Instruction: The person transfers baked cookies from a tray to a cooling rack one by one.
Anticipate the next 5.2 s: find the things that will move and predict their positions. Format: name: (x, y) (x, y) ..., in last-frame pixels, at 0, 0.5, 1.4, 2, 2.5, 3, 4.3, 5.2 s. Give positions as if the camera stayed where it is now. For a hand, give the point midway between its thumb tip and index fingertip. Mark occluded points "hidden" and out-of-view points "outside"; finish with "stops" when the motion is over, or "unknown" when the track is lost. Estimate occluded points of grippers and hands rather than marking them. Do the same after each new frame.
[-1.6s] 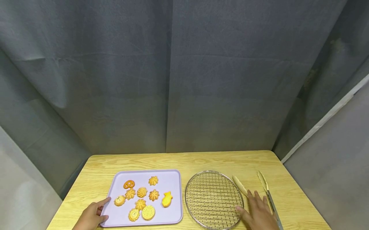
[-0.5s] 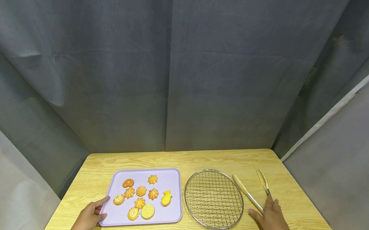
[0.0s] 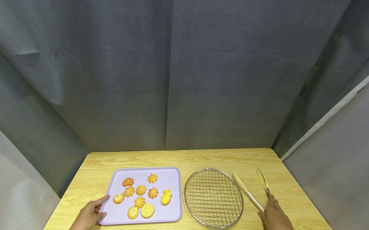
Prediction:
metal tongs with cream tips: (258, 193) (258, 193) (259, 192) (258, 189) (254, 189) (249, 190) (233, 194) (225, 195)
right hand: (268, 202) (269, 202) (271, 196) (268, 192) (264, 191) (258, 192) (243, 195) (234, 196)

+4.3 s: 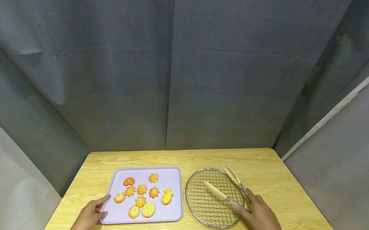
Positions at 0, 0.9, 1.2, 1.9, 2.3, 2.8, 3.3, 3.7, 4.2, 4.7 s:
metal tongs with cream tips: (235, 193) (226, 195) (223, 196) (216, 197) (212, 199) (208, 201) (205, 202) (202, 202) (198, 203) (196, 203)
right hand: (243, 194) (235, 196) (231, 197) (225, 199) (221, 200) (218, 202) (214, 203) (211, 204) (207, 203) (205, 203)

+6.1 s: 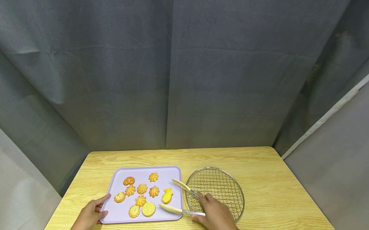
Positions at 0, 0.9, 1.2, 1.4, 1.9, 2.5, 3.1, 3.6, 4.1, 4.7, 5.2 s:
metal tongs with cream tips: (189, 202) (187, 201) (187, 200) (187, 200) (188, 199) (188, 199) (189, 198) (192, 197) (194, 196) (198, 194) (201, 194)
yellow fish-shaped cookie: (167, 196) (167, 196) (167, 195) (167, 193) (167, 191) (168, 190) (169, 189) (170, 188) (173, 185) (176, 182) (179, 181)
right hand: (199, 202) (199, 201) (199, 201) (198, 200) (199, 199) (200, 199) (201, 199) (203, 198) (205, 197) (209, 196) (211, 196)

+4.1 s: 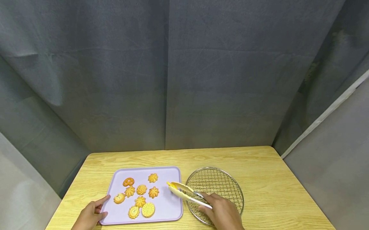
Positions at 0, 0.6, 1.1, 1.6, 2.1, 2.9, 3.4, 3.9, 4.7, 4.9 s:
metal tongs with cream tips: (193, 196) (198, 195) (200, 194) (203, 193) (206, 192) (212, 191) (216, 191) stops
yellow fish-shaped cookie: (172, 185) (175, 182) (178, 181) (182, 179) (184, 177) (190, 176) (195, 175) (197, 174) (197, 176) (197, 178)
right hand: (205, 197) (209, 196) (211, 196) (214, 195) (217, 194) (222, 194) (226, 194) stops

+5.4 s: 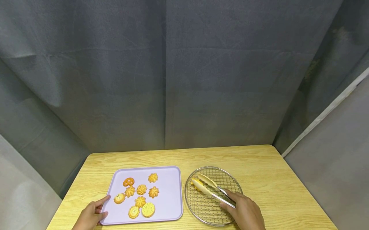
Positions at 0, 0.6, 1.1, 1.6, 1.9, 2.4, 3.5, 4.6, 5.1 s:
metal tongs with cream tips: (217, 192) (216, 192) (215, 192) (213, 193) (212, 193) (207, 195) (192, 200) (184, 203) (181, 205)
right hand: (227, 196) (226, 196) (225, 196) (224, 196) (221, 195) (217, 196) (203, 201) (195, 204) (192, 205)

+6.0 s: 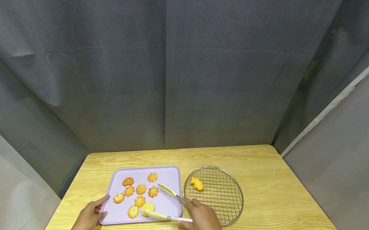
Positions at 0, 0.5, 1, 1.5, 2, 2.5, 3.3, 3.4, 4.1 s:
round yellow patterned cookie: (148, 209) (148, 209) (148, 209) (148, 209) (148, 209) (149, 206) (150, 204) (151, 204) (155, 202)

